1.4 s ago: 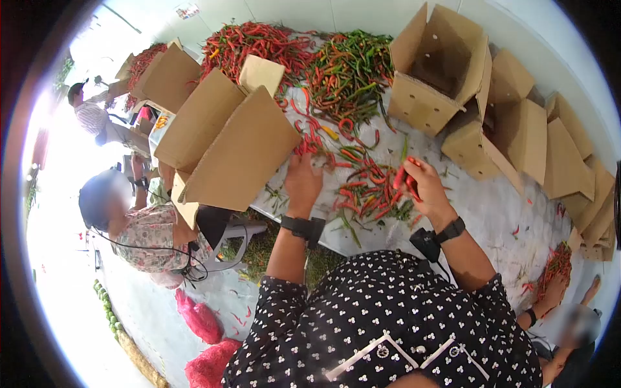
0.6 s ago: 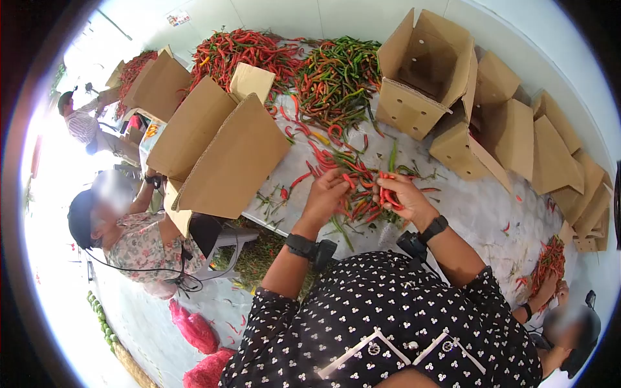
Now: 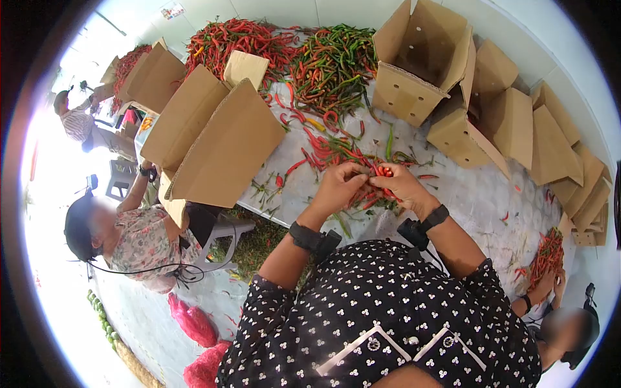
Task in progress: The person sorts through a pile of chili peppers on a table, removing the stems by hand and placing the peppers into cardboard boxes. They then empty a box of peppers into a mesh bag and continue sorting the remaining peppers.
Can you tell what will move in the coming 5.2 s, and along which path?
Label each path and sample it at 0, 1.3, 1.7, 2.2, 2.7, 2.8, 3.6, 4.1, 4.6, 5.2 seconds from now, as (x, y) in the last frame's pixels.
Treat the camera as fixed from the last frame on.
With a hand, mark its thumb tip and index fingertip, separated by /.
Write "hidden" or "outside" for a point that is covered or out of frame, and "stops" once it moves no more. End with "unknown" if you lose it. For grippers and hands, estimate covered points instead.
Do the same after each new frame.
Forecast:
bunch of red chili peppers: (385, 180) (383, 178) (385, 176) (402, 175) (390, 182) (381, 181) (398, 182) (392, 182) (395, 179) (487, 296)
left hand: (365, 178)/(368, 174) (336, 173)/(332, 168) (365, 186)/(360, 185) (337, 174)/(334, 171) (335, 159)/(333, 162) (341, 156)/(341, 163) (338, 163)/(330, 159) (358, 179)/(354, 180) (381, 179)/(377, 180) (359, 163)/(354, 161)
right hand: (371, 179)/(370, 176) (373, 171)/(370, 168) (374, 166)/(372, 168) (396, 157)/(394, 164) (379, 171)/(379, 174) (372, 173)/(371, 175) (391, 174)/(390, 176) (381, 175)/(380, 174) (387, 190)/(386, 190) (479, 298)/(480, 300)

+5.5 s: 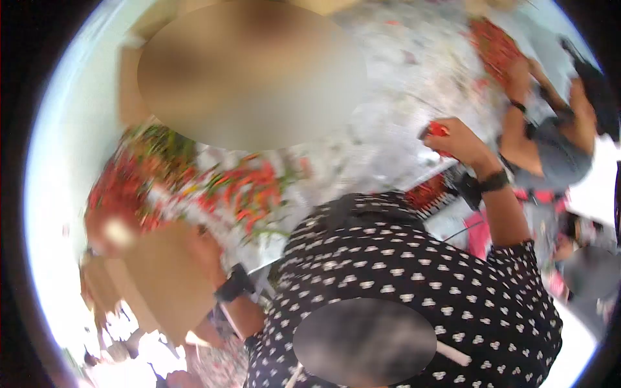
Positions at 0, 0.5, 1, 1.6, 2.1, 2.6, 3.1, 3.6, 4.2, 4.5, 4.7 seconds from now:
bunch of red chili peppers: (437, 134) (292, 156) (257, 186) (246, 206) (256, 175) (241, 189) (236, 198) (238, 202) (233, 198) (230, 204) (189, 114)
left hand: (207, 233)/(204, 230) (212, 221)/(205, 216) (214, 212)/(210, 211) (221, 217)/(220, 220) (216, 209)/(209, 203) (208, 218)/(211, 217) (196, 234)/(201, 229) (208, 226)/(208, 216) (220, 206)/(227, 203) (211, 220)/(217, 216) (205, 241)/(210, 240)
right hand: (427, 145)/(428, 143) (276, 166)/(279, 161) (245, 198)/(249, 190) (236, 215)/(237, 211) (238, 174)/(244, 177) (228, 196)/(230, 193) (225, 208)/(224, 201) (221, 211)/(222, 209) (233, 215)/(237, 207) (232, 222)/(235, 210) (179, 139)/(183, 126)

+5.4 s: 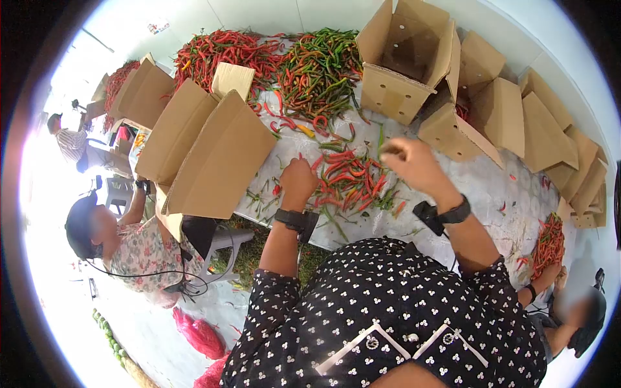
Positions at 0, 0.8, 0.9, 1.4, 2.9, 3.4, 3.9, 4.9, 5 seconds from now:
small bunch of red chili peppers: hidden (350, 171) (348, 173) (390, 179) (386, 178) (386, 183) (372, 181) (358, 190) (366, 191)
left hand: (314, 171)/(305, 169) (340, 175)/(338, 177) (334, 171)/(331, 172) (321, 158)/(320, 154) (316, 163)/(311, 162) (318, 186)/(318, 180) (329, 179)/(330, 176) (326, 184)/(322, 181) (297, 181)/(289, 179)
right hand: (386, 158)/(386, 151) (353, 174)/(354, 168) (351, 175)/(352, 171) (385, 161)/(380, 168) (380, 159)/(378, 167) (375, 167)/(375, 171) (359, 175)/(360, 176) (349, 193)/(350, 193) (357, 184)/(356, 188)

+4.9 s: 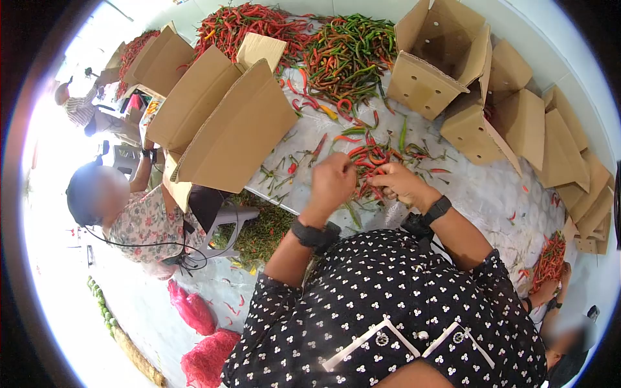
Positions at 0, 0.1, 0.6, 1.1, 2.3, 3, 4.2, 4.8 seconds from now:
small bunch of red chili peppers: (379, 178) (387, 180) (392, 177) (382, 163) (389, 154) (537, 100) hidden hidden
left hand: (347, 168)/(344, 164) (317, 161)/(308, 159) (313, 161)/(308, 162) (362, 162)/(361, 165) (365, 167)/(363, 162) (358, 165)/(358, 161) (379, 173)/(378, 173) (379, 171)/(377, 177)
right hand: (371, 179)/(370, 180) (378, 172)/(378, 175) (382, 166)/(378, 170) (368, 171)/(366, 165) (377, 155)/(377, 154) (531, 87)/(526, 90) (398, 163)/(398, 166) (408, 168)/(411, 163)

